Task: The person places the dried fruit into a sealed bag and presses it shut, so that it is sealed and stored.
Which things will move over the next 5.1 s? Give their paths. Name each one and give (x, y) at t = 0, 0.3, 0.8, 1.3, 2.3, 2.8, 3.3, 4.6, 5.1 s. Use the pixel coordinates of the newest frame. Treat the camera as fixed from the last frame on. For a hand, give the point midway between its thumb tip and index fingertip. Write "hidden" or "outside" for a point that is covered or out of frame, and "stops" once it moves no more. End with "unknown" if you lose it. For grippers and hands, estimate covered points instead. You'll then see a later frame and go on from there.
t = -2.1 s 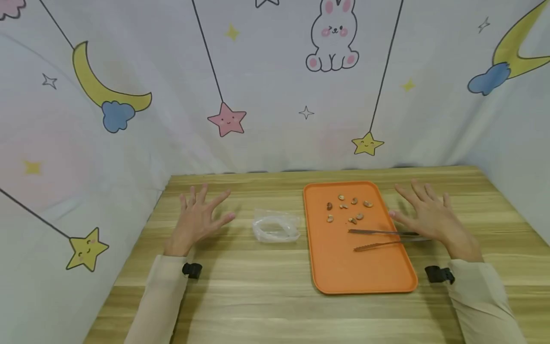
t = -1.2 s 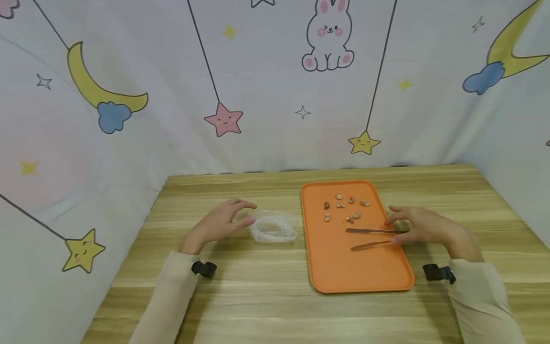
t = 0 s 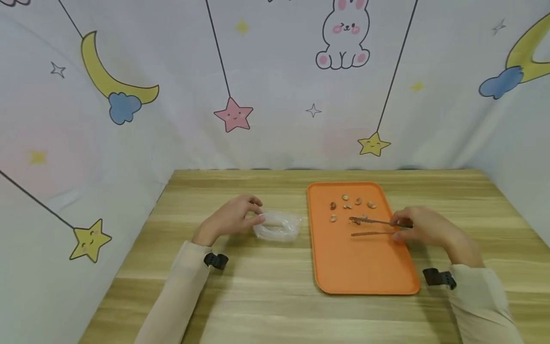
metal tongs: (384, 227) (376, 217) (363, 214) (359, 215) (308, 215) (309, 214) (332, 197) (356, 206) (352, 202)
pale dried fruit piece: (333, 219) (333, 219) (333, 219) (333, 218) (280, 219) (276, 229) stops
right hand: (382, 231) (376, 221) (363, 216) (361, 214) (314, 217) (314, 216) (337, 203) (359, 211) (356, 206)

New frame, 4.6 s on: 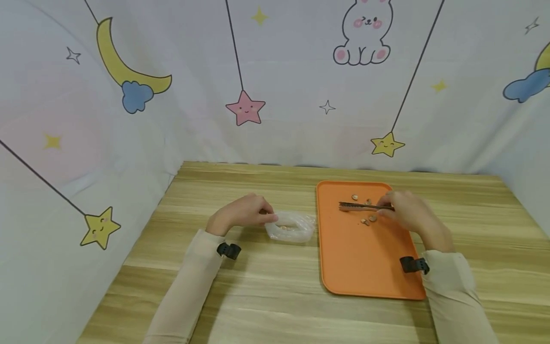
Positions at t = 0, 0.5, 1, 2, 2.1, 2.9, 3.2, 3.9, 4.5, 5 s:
metal tongs: (367, 206) (363, 203) (343, 201) (325, 208) (329, 205) (377, 191) (379, 196) (383, 206) (370, 201) (347, 204)
dark brown dried fruit piece: (342, 206) (336, 202) (311, 203) (280, 227) stops
small tan dried fruit piece: (356, 207) (356, 207) (356, 207) (356, 207) (356, 207) (356, 207) (356, 207) (355, 206) (339, 201) (315, 207)
right hand: (369, 212) (367, 207) (347, 206) (329, 212) (334, 210) (378, 196) (381, 202) (386, 211) (375, 206) (352, 207)

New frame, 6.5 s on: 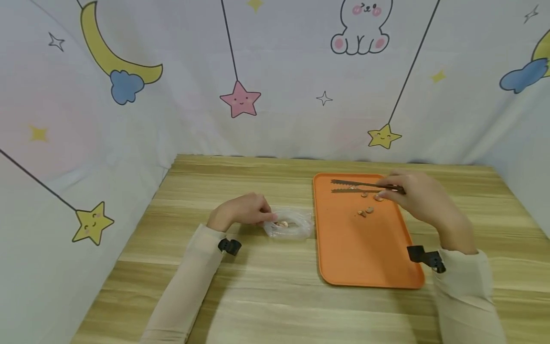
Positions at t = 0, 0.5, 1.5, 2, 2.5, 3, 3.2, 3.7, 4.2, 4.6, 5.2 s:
metal tongs: (367, 187) (385, 198) (375, 206) (331, 201) (319, 208) (338, 196) (356, 188) (393, 187) (408, 197) (404, 201) (377, 190)
brown and cream dried fruit piece: (362, 213) (362, 213) (345, 209) (300, 207) (287, 222) hidden hidden hidden hidden hidden hidden
curved tan dried fruit piece: (378, 198) (378, 198) (378, 198) (378, 198) (378, 198) (378, 198) (378, 198) (378, 198) (378, 198) (376, 200) (344, 190)
right hand: (370, 192) (389, 201) (377, 208) (336, 203) (326, 210) (343, 199) (360, 192) (395, 190) (412, 199) (408, 203) (383, 191)

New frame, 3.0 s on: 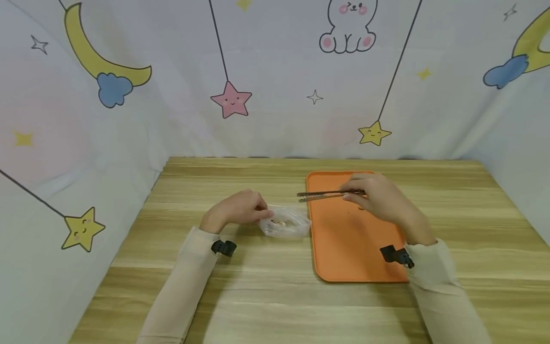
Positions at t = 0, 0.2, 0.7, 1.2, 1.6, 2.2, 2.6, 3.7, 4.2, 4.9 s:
metal tongs: (331, 194) (347, 185) (384, 183) (399, 192) (395, 197) (368, 187) (337, 190) (344, 185) (383, 179) (383, 192)
curved tan dried fruit piece: (371, 194) (371, 194) (371, 194) (371, 194) (368, 196) (336, 187) (306, 193) hidden hidden hidden
right hand: (335, 196) (351, 189) (386, 186) (403, 194) (399, 198) (374, 188) (345, 190) (350, 186) (385, 183) (387, 196)

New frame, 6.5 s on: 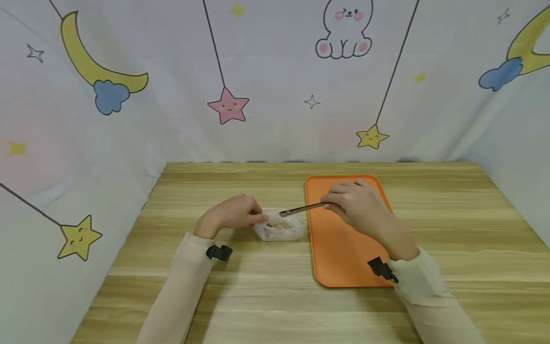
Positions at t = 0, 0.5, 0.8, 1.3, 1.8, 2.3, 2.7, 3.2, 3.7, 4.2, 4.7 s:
metal tongs: (308, 207) (310, 205) (319, 197) (368, 179) (367, 190) (363, 190) (354, 184) (322, 200) (309, 209) (338, 195) (369, 191)
round pale dried fruit piece: (343, 191) (343, 191) (343, 191) (343, 191) (343, 191) (341, 188) (328, 182) (295, 203) (280, 227) hidden hidden
right hand: (318, 206) (319, 204) (328, 197) (370, 184) (370, 193) (367, 193) (359, 188) (329, 201) (318, 208) (344, 196) (373, 190)

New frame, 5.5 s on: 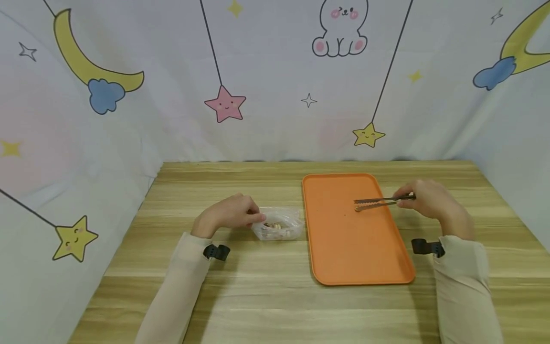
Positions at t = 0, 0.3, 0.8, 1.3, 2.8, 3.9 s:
metal tongs: (384, 202) (384, 203) (371, 197) (335, 193) (362, 197) (371, 209)
clear plastic zip bag: (278, 224) (278, 224) (279, 224) (279, 224) (280, 224) (296, 215)
round tan dried fruit piece: (358, 208) (358, 208) (343, 202) (304, 199) hidden hidden
left hand: (258, 222) (258, 222) (258, 222) (257, 223) (257, 220) (269, 208)
right hand: (388, 201) (388, 202) (374, 197) (341, 194) (364, 196) (364, 197)

